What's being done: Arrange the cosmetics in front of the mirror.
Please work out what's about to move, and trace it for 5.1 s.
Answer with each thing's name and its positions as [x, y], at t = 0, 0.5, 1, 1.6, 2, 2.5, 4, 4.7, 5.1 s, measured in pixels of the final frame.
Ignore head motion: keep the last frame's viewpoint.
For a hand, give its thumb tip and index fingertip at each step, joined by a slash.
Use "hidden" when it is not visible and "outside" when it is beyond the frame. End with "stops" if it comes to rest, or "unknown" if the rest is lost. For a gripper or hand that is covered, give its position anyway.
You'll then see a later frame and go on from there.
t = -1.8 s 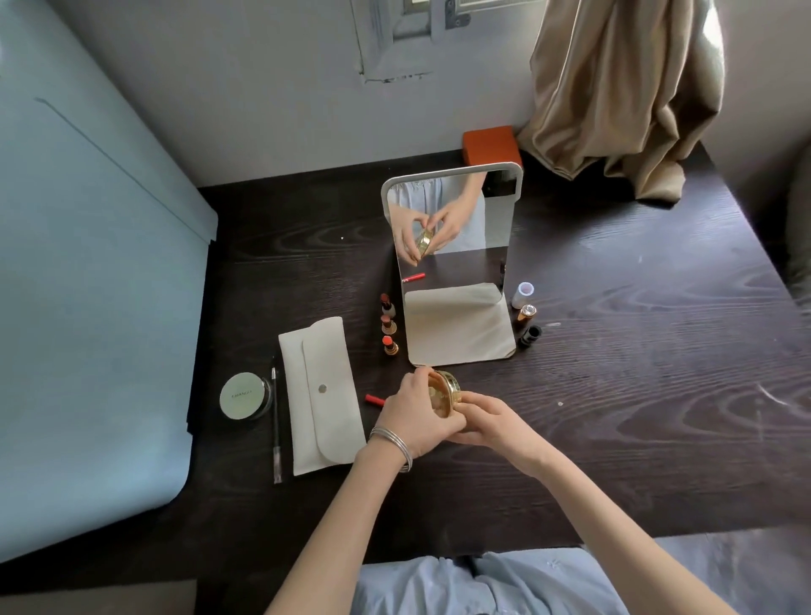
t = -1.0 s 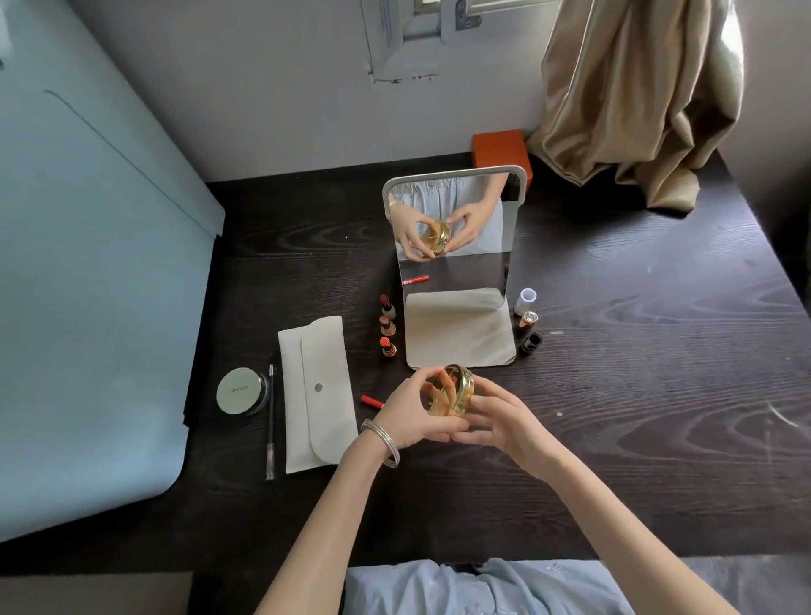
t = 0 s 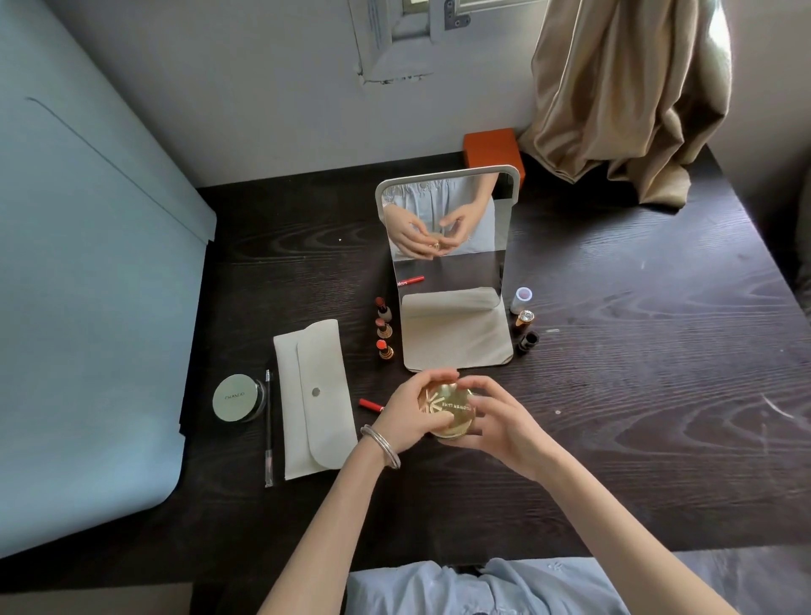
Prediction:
gold cushion compact: [449, 410] [448, 386] [462, 392] [448, 381] [439, 375] [483, 381] [461, 393] [519, 426] [544, 443]
left hand: [451, 417]/[455, 371] [455, 387]/[441, 358] [469, 394]/[467, 359] [468, 400]/[468, 366] [457, 386]/[460, 346] [470, 398]/[472, 381] [437, 395]/[450, 352] [506, 412]/[501, 376] [531, 456]/[532, 436]
right hand: [459, 403]/[451, 385] [464, 382]/[461, 384] [460, 400]/[444, 371] [456, 391]/[439, 384] [459, 381]/[440, 366] [465, 390]/[458, 361] [468, 419]/[462, 362] [523, 443]/[526, 431] [537, 455]/[542, 451]

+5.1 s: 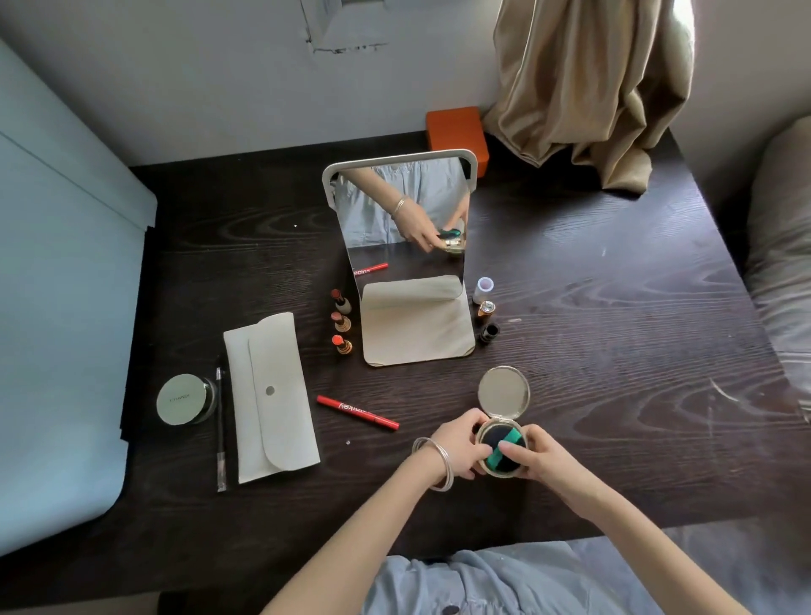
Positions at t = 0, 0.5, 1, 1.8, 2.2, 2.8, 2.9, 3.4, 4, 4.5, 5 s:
gold cushion compact: [503, 435] [497, 391] [502, 374] stops
loose powder jar with white puff: [195, 406] [195, 406] [195, 406] [195, 406] [195, 406] [195, 406] [195, 406] [198, 399] [334, 403] [432, 428] [448, 431]
pale green powder jar lid: [181, 399] [181, 399] [181, 399] [181, 399] [181, 399] [181, 399] [181, 399] [191, 393] [321, 402] [424, 424] [439, 427]
left hand: [490, 449]/[492, 428] [473, 389]/[489, 372] [475, 367]/[466, 362] [482, 379]/[468, 367] [478, 374]/[465, 365] [321, 413]/[315, 402] [286, 421]/[280, 408] [204, 421]/[193, 371] [333, 418]/[328, 370] [438, 429]/[424, 397] [456, 445]/[438, 391]
right hand: [496, 448]/[502, 442] [509, 391]/[538, 364] [536, 360]/[546, 355] [518, 380]/[533, 366] [521, 387]/[531, 393] [348, 410]/[349, 408] [319, 418]/[320, 415] [231, 428]/[237, 419] [337, 375]/[296, 391] [433, 400]/[394, 408] [434, 400]/[410, 418]

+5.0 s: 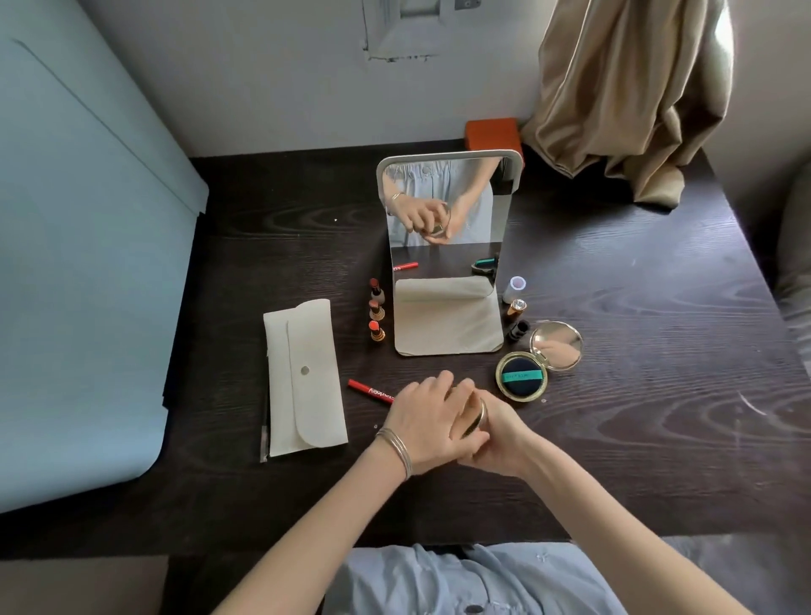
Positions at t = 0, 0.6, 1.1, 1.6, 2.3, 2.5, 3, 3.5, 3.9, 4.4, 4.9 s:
pale green powder jar lid: [469, 413] hidden hidden [438, 396] [460, 404] [461, 399] [464, 387] [422, 390] [425, 392] [426, 392] [432, 392]
left hand: [487, 428]/[469, 380] [487, 424]/[485, 387] [472, 383]/[444, 371] [440, 354]/[453, 381] [472, 359]/[466, 378] [474, 358]/[470, 370] [470, 340]/[476, 358] [419, 351]/[434, 368] [418, 352]/[442, 372] [419, 352]/[444, 369] [426, 351]/[452, 367]
right hand: [463, 389]/[440, 404] [458, 395]/[437, 403] [465, 390]/[437, 391] [499, 397]/[471, 393] [492, 399]/[485, 391] [488, 393]/[475, 388] [479, 392]/[467, 391] [488, 393]/[461, 385] [497, 381]/[464, 382] [479, 382]/[459, 381] [478, 387]/[464, 382]

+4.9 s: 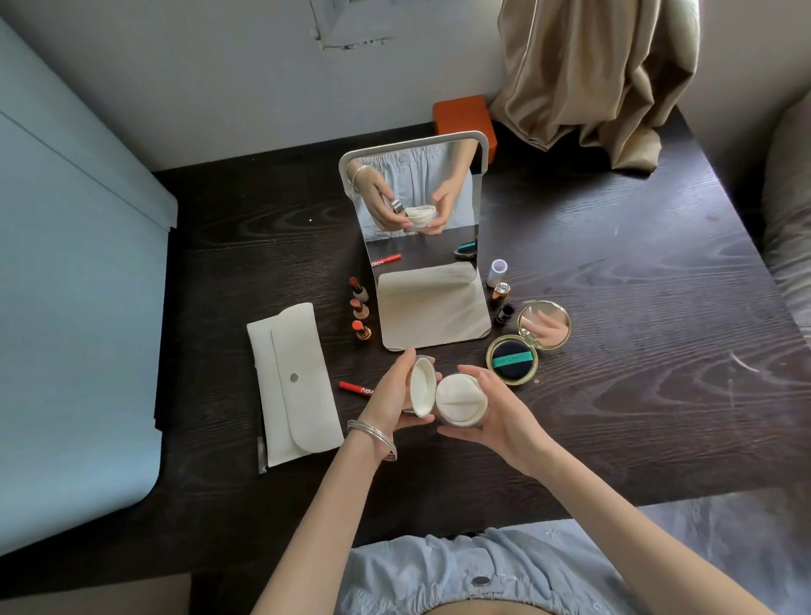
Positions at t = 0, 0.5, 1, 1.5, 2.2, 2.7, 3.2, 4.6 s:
loose powder jar with white puff: [461, 399] [498, 401] [544, 405] stops
pale green powder jar lid: [421, 387] [458, 396] [486, 402] [507, 407] [520, 392] [590, 360] [579, 357] [579, 363]
left hand: [410, 347]/[439, 359] [456, 357]/[483, 368] [488, 364]/[506, 384] [504, 374]/[525, 393] [516, 357]/[539, 368] [492, 350]/[515, 366] [447, 369]/[472, 378] [344, 403]/[350, 398]
right hand: [466, 377]/[453, 373] [486, 402]/[487, 372] [548, 401]/[548, 380] [546, 393]/[552, 376] [558, 382]/[554, 371] [613, 356]/[609, 360] [596, 361]/[599, 363] [377, 398]/[378, 391]

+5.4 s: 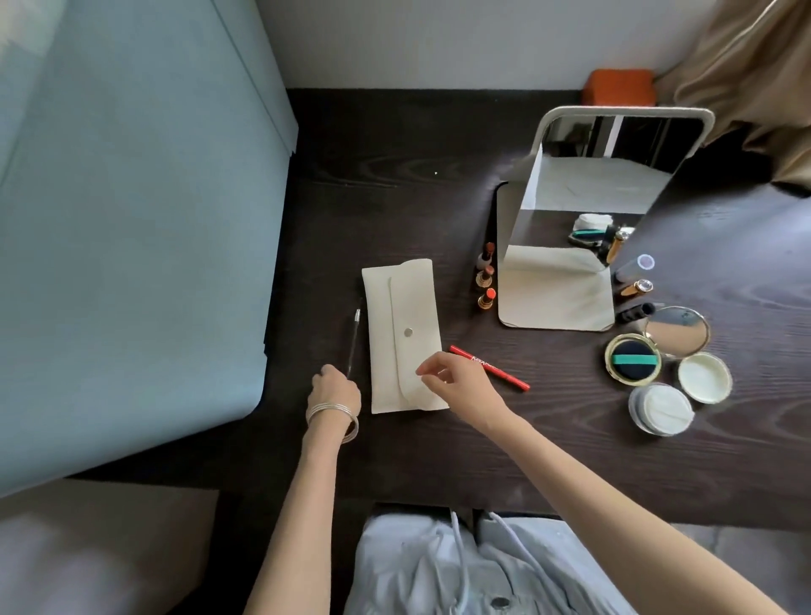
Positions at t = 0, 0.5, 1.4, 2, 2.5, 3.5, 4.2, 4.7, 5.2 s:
black eyebrow pencil: [352, 353] [429, 365] [596, 392] [583, 353] [596, 370] [611, 378] stops
clear pencil cap: hidden hidden hidden hidden hidden [571, 357] [569, 348] [631, 345] [681, 272]
left hand: [342, 380]/[332, 376] [481, 384]/[486, 373] [570, 362]/[567, 364] [586, 334]/[575, 339] [591, 339]/[581, 349] [566, 348]/[572, 339] [570, 356]/[576, 339] [597, 363]/[600, 342] [645, 315]/[650, 306]
right hand: [424, 372]/[415, 370] [485, 381]/[482, 376] [580, 382]/[584, 374] [577, 358]/[588, 347] [590, 357]/[597, 347] [583, 362]/[577, 341] [567, 356]/[572, 349] [630, 349]/[638, 344] [672, 276]/[680, 270]

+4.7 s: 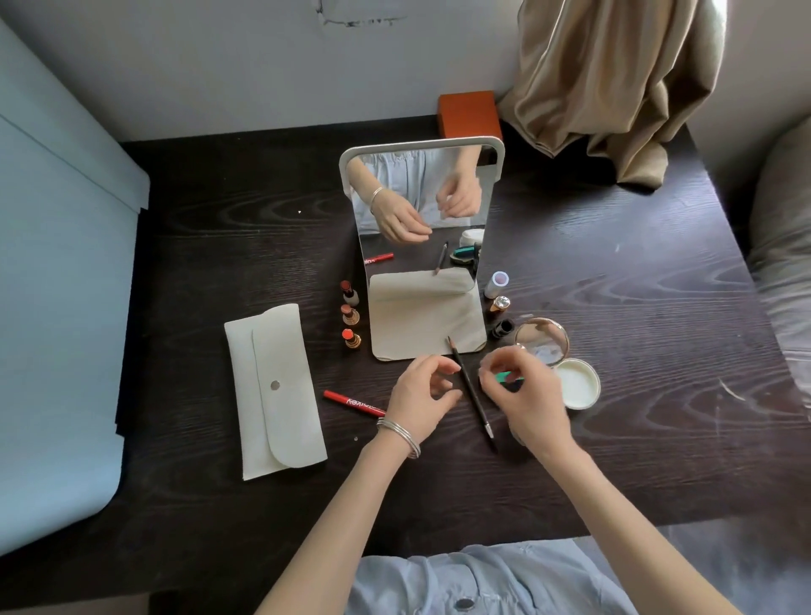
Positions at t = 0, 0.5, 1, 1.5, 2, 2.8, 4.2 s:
clear pencil cap: [483, 369] [531, 284] [518, 277] stops
red eyeliner pen: [362, 407] [362, 407] [362, 407] [362, 407] [362, 407] [362, 407] [443, 351]
red eyeliner cap: [332, 396] [332, 396] [332, 396] [332, 396] [332, 396] [332, 396] [453, 334]
left hand: [459, 390]/[460, 368] [493, 336]/[498, 326] [478, 329]/[485, 324] [482, 326]/[491, 321] [475, 331]/[485, 325] [463, 339]/[474, 333] [439, 352]/[448, 378]
right hand: [483, 372]/[486, 367] [525, 289]/[529, 283] [524, 280]/[517, 276] [515, 290]/[507, 286] [515, 291]/[508, 283] [508, 294]/[523, 273] [437, 329]/[445, 355]

